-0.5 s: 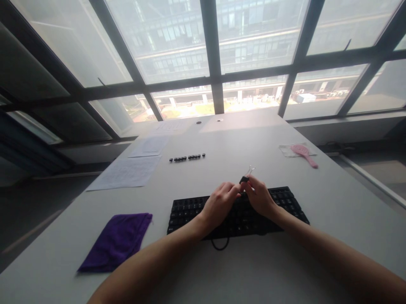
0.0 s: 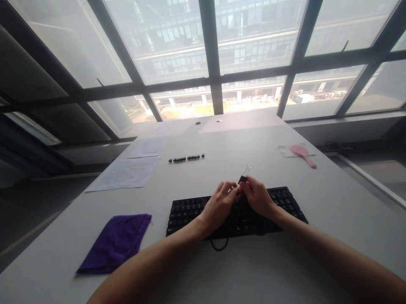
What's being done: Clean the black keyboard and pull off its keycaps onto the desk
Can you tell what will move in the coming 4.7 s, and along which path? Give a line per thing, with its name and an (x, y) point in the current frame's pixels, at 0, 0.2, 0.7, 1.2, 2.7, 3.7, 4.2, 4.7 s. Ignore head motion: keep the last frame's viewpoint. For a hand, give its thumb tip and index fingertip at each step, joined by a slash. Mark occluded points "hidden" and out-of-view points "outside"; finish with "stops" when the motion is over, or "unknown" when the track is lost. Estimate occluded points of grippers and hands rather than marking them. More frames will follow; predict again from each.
black keycap: (239, 187) (236, 187) (208, 155) stops
left hand: (236, 196)/(244, 190) (234, 190)/(238, 188) (208, 154)/(210, 153) (207, 155)/(208, 154) (203, 157)/(205, 150) (206, 163)/(209, 159) (235, 198)/(238, 191) (243, 198)/(240, 196)
right hand: (241, 183)/(243, 189) (242, 181)/(243, 187) (242, 183)/(241, 190) (242, 184)/(240, 191) (241, 184)/(241, 191) (247, 178)/(246, 184) (243, 184)/(247, 192) (243, 189)/(246, 196)

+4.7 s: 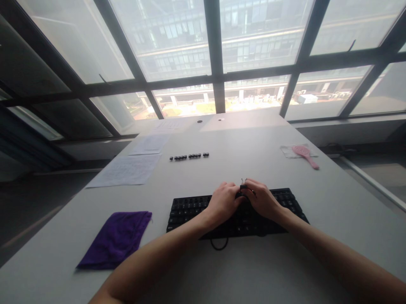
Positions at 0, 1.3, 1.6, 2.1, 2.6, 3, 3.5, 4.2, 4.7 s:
black binder clip: (243, 187) (252, 178) (254, 177) (253, 177) (252, 179) (252, 178) (252, 178) (251, 178) (249, 184)
black keycap: hidden hidden (246, 188) (217, 156) (211, 153) stops
left hand: (244, 198)/(241, 196) (246, 193)/(249, 189) (246, 193)/(250, 187) (218, 158)/(218, 157) (211, 155)/(211, 154) (210, 155)/(211, 154) (208, 155)/(209, 152) (239, 194)/(243, 192) (246, 197)/(248, 193)
right hand: (244, 189)/(247, 196) (250, 181)/(250, 186) (252, 180)/(252, 186) (250, 180)/(248, 186) (250, 181)/(248, 188) (250, 181)/(248, 188) (250, 181)/(248, 188) (250, 180)/(251, 189) (249, 185)/(249, 192)

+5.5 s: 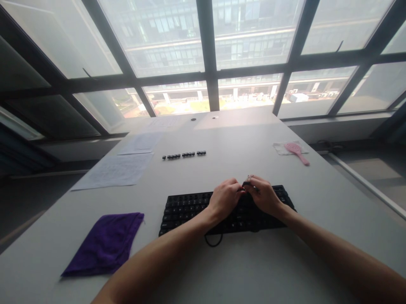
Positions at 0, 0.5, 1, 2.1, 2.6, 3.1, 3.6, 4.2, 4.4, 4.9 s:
black binder clip: (247, 183) (250, 180) (250, 175) (249, 177) (249, 178) (248, 177) (248, 178) (259, 168) (254, 174) (251, 181)
black keycap: hidden hidden (243, 185) (207, 151) stops
left hand: (244, 192)/(243, 193) (243, 189)/(244, 189) (244, 189)/(244, 184) (208, 152)/(208, 151) (207, 153)/(208, 152) (208, 155)/(208, 152) (207, 154)/(207, 152) (233, 170)/(235, 169) (244, 178)/(248, 180) (243, 185)/(249, 186)
right hand: (246, 184)/(248, 192) (248, 182)/(248, 188) (249, 178)/(248, 184) (247, 179)/(246, 186) (247, 181)/(246, 187) (246, 181)/(246, 188) (246, 181)/(246, 188) (256, 170)/(254, 177) (253, 176)/(255, 184) (251, 183)/(252, 190)

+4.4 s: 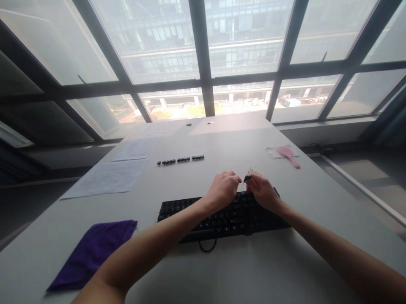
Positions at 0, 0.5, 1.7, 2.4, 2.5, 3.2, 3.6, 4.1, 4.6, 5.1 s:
black binder clip: (247, 178) (245, 185) (253, 177) (259, 171) (259, 172) (257, 173) (256, 173) stops
black keycap: hidden hidden (248, 188) (227, 176) (226, 176) (229, 176) (230, 175) (227, 171) (214, 154) (210, 156)
left hand: (238, 183)/(242, 184) (238, 189)/(243, 190) (247, 192)/(250, 187) (230, 177)/(232, 179) (227, 175)/(229, 177) (228, 174)/(230, 176) (228, 175)/(229, 175) (228, 175)/(227, 171) (212, 155)/(212, 154) (210, 157)/(208, 155)
right hand: (246, 180)/(248, 188) (245, 187)/(246, 194) (251, 179)/(251, 184) (257, 172)/(253, 178) (256, 172)/(253, 178) (254, 174)/(252, 180) (254, 174)/(252, 181) (253, 175)/(251, 183) (251, 176)/(250, 185) (251, 177)/(250, 186)

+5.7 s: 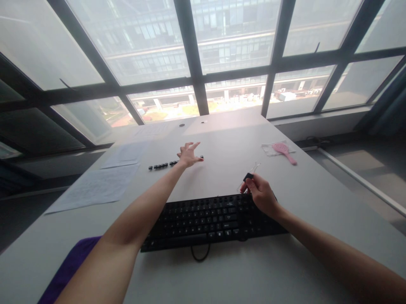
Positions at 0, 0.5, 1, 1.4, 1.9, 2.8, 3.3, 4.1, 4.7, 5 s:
black binder clip: (249, 177) (251, 178) (244, 187) (246, 186) (251, 181) (256, 175) (251, 177) (252, 177) (252, 181) (249, 185)
black keycap: hidden hidden hidden hidden (246, 189) (232, 176) (207, 156) stops
left hand: (203, 159)/(199, 143) (233, 181)/(238, 182) (239, 186)/(244, 188) (246, 199)/(245, 199) (247, 192)/(248, 193) (233, 177)/(234, 174) (208, 158)/(208, 155) (206, 158)/(205, 152) (242, 188)/(248, 188) (242, 194)/(249, 195)
right hand: (247, 179)/(245, 188) (248, 180)/(249, 186) (245, 188)/(246, 196) (246, 188)/(249, 195) (250, 183)/(251, 191) (253, 176)/(252, 182) (250, 181)/(248, 188) (251, 180)/(249, 186) (253, 182)/(255, 192) (250, 187)/(252, 194)

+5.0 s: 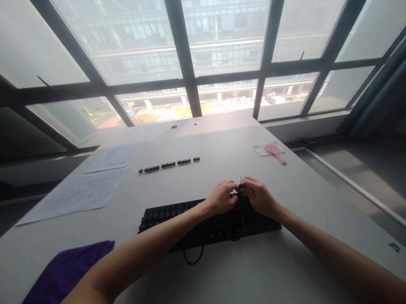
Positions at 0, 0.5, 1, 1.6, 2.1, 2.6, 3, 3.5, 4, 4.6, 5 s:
black binder clip: (242, 186) (245, 186) (248, 182) (251, 177) (248, 180) (247, 181) (248, 180) (252, 187) (239, 172) (147, 215) (150, 214)
black keycap: hidden hidden (242, 190) (233, 179) (203, 155) (202, 157) stops
left hand: (235, 195)/(241, 196) (243, 195)/(241, 197) (244, 194)/(244, 190) (234, 179)/(234, 178) (203, 155)/(203, 155) (202, 158)/(202, 157) (187, 156)/(188, 154) (141, 225)/(149, 216) (146, 240)/(152, 228) (141, 241)/(149, 231) (141, 241)/(148, 233)
right hand: (243, 187)/(244, 195) (244, 188)/(248, 196) (247, 183)/(248, 190) (249, 179)/(248, 186) (246, 183)/(245, 189) (246, 184)/(245, 191) (246, 183)/(245, 190) (250, 189)/(248, 196) (236, 175)/(235, 181) (145, 218)/(146, 225) (149, 217)/(150, 227)

